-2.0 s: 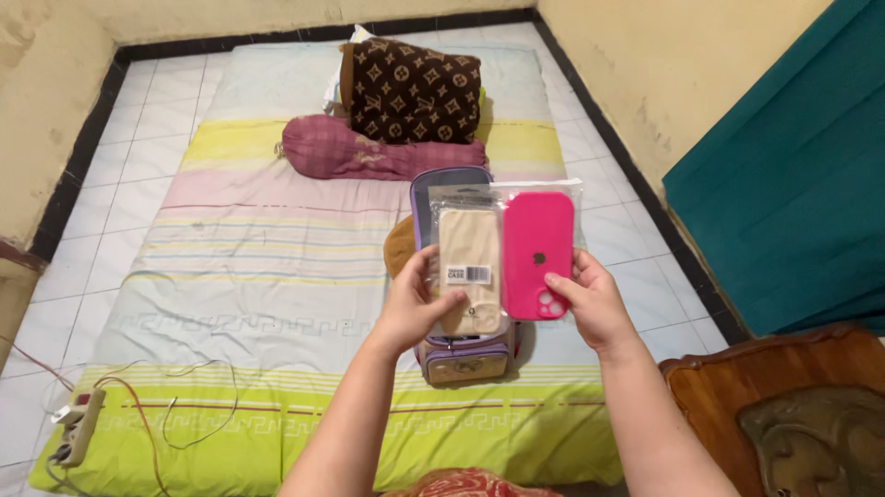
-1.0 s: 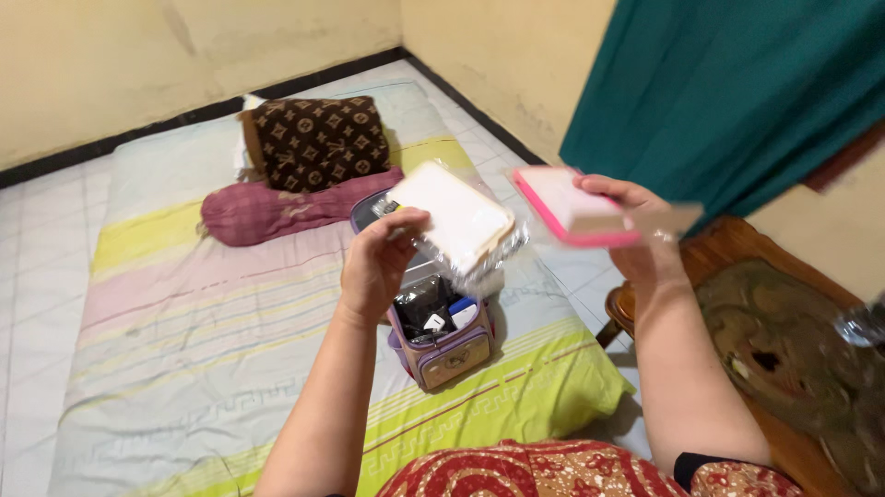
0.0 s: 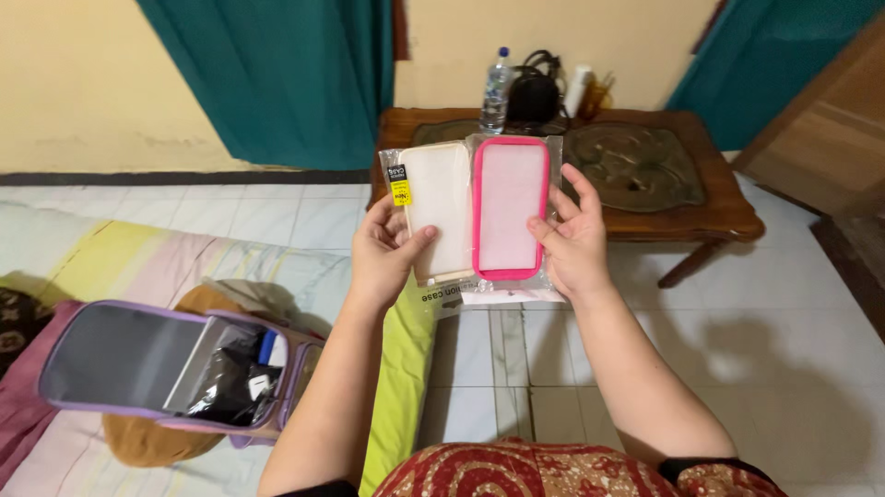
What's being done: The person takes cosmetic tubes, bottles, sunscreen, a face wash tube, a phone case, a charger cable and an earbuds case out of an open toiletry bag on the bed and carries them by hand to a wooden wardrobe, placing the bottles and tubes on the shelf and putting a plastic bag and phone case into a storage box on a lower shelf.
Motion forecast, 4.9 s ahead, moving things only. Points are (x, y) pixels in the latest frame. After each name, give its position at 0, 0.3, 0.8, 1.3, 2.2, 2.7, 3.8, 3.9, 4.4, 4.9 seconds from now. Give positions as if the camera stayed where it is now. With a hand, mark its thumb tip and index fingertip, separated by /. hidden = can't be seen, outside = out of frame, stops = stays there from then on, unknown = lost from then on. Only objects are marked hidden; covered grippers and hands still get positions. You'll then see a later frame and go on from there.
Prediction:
beige phone case in clear wrapper: (438, 211) (505, 220) (574, 252) (747, 290) outside outside hidden hidden hidden hidden
pink phone case in clear wrapper: (510, 208) (579, 220) (798, 269) outside outside hidden hidden hidden hidden hidden
left hand: (430, 229)/(411, 192) (494, 239)/(484, 208) (559, 219)/(625, 248) (738, 238)/(828, 305) outside unknown
right hand: (532, 221)/(566, 167) (603, 237)/(639, 188) (827, 247)/(737, 229) outside/(836, 294) outside unknown

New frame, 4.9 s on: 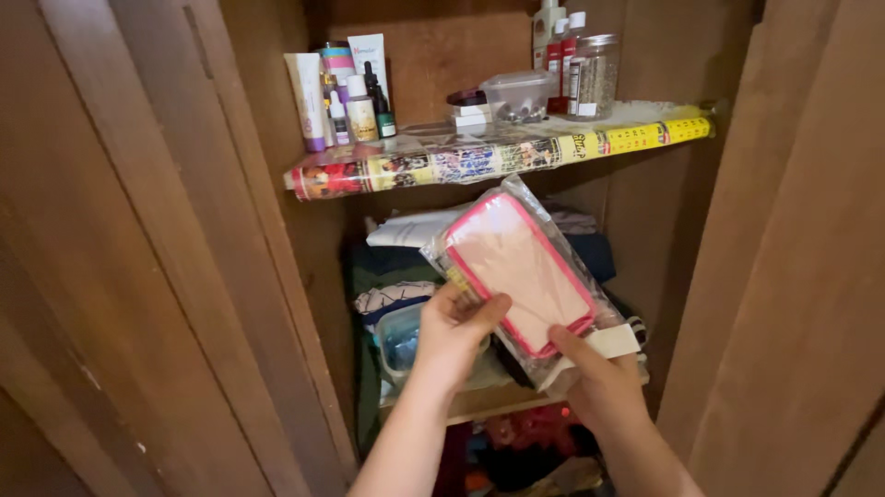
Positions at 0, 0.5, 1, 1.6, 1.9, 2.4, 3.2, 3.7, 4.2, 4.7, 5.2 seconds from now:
pink phone case in clear wrapper: (520, 273) (533, 230) (586, 57) (469, 76) (477, 98) (481, 90) (484, 90) (484, 90) hidden hidden hidden
left hand: (503, 300)/(496, 281) (513, 258)/(509, 241) (477, 144)/(470, 131) (455, 159)/(450, 142) (460, 171)/(454, 151) (455, 164)/(453, 144) (452, 163)/(450, 149) (448, 160)/(447, 147) (438, 164)/(432, 135) outside unknown
right hand: (559, 332)/(563, 297) (562, 295)/(565, 266) (638, 110)/(648, 98) (492, 70)/(487, 64) (494, 98)/(493, 99) (497, 100)/(501, 90) (494, 117)/(508, 62) (514, 116)/(504, 58) (445, 121)/(440, 87) outside unknown

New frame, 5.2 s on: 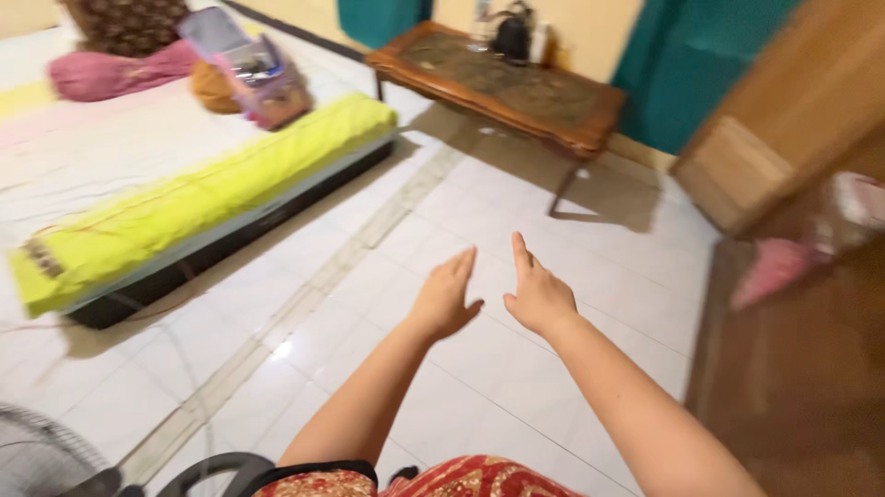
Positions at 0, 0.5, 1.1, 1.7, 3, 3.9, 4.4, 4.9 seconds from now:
white earbuds case: hidden (262, 68) (262, 68) (262, 68) (262, 68) (290, 54) (275, 22) outside
black charger cable: hidden hidden hidden hidden (266, 68) (257, 38) (252, 20) outside
left hand: (482, 305)/(473, 247) (329, 198)/(299, 157) (324, 116)/(295, 90) (247, 68)/(215, 50) (242, 68)/(222, 68) (266, 53)/(266, 56) (245, 12)/(246, 14) outside
right hand: (508, 301)/(521, 235) (407, 185)/(413, 138) (343, 104)/(339, 71) (319, 54)/(312, 26) (283, 59)/(282, 54) (288, 47)/(293, 45) (275, 18)/(276, 19) outside

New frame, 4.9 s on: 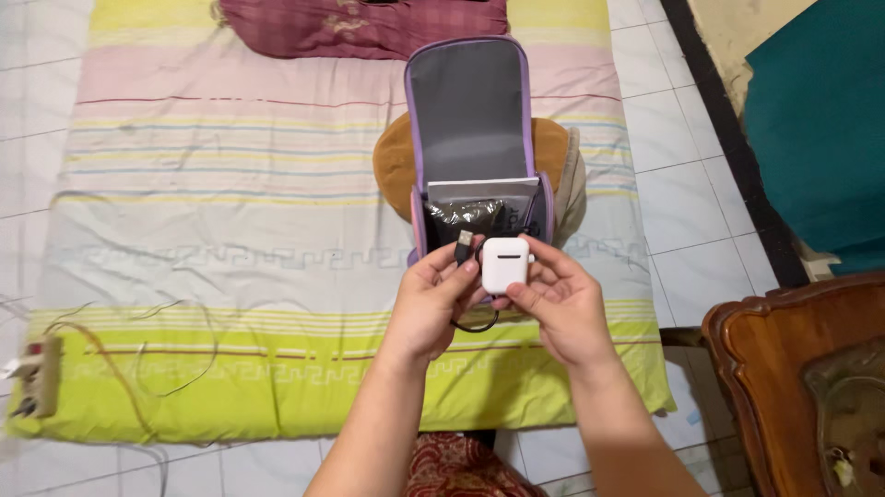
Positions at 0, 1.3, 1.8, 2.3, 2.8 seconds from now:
white earbuds case: (505, 265) (588, 493) outside hidden outside
black charger cable: (469, 286) outside outside hidden outside
left hand: (471, 266)/(481, 245) outside/(559, 462) outside unknown
right hand: (515, 289)/(523, 241) outside/(672, 416) unknown

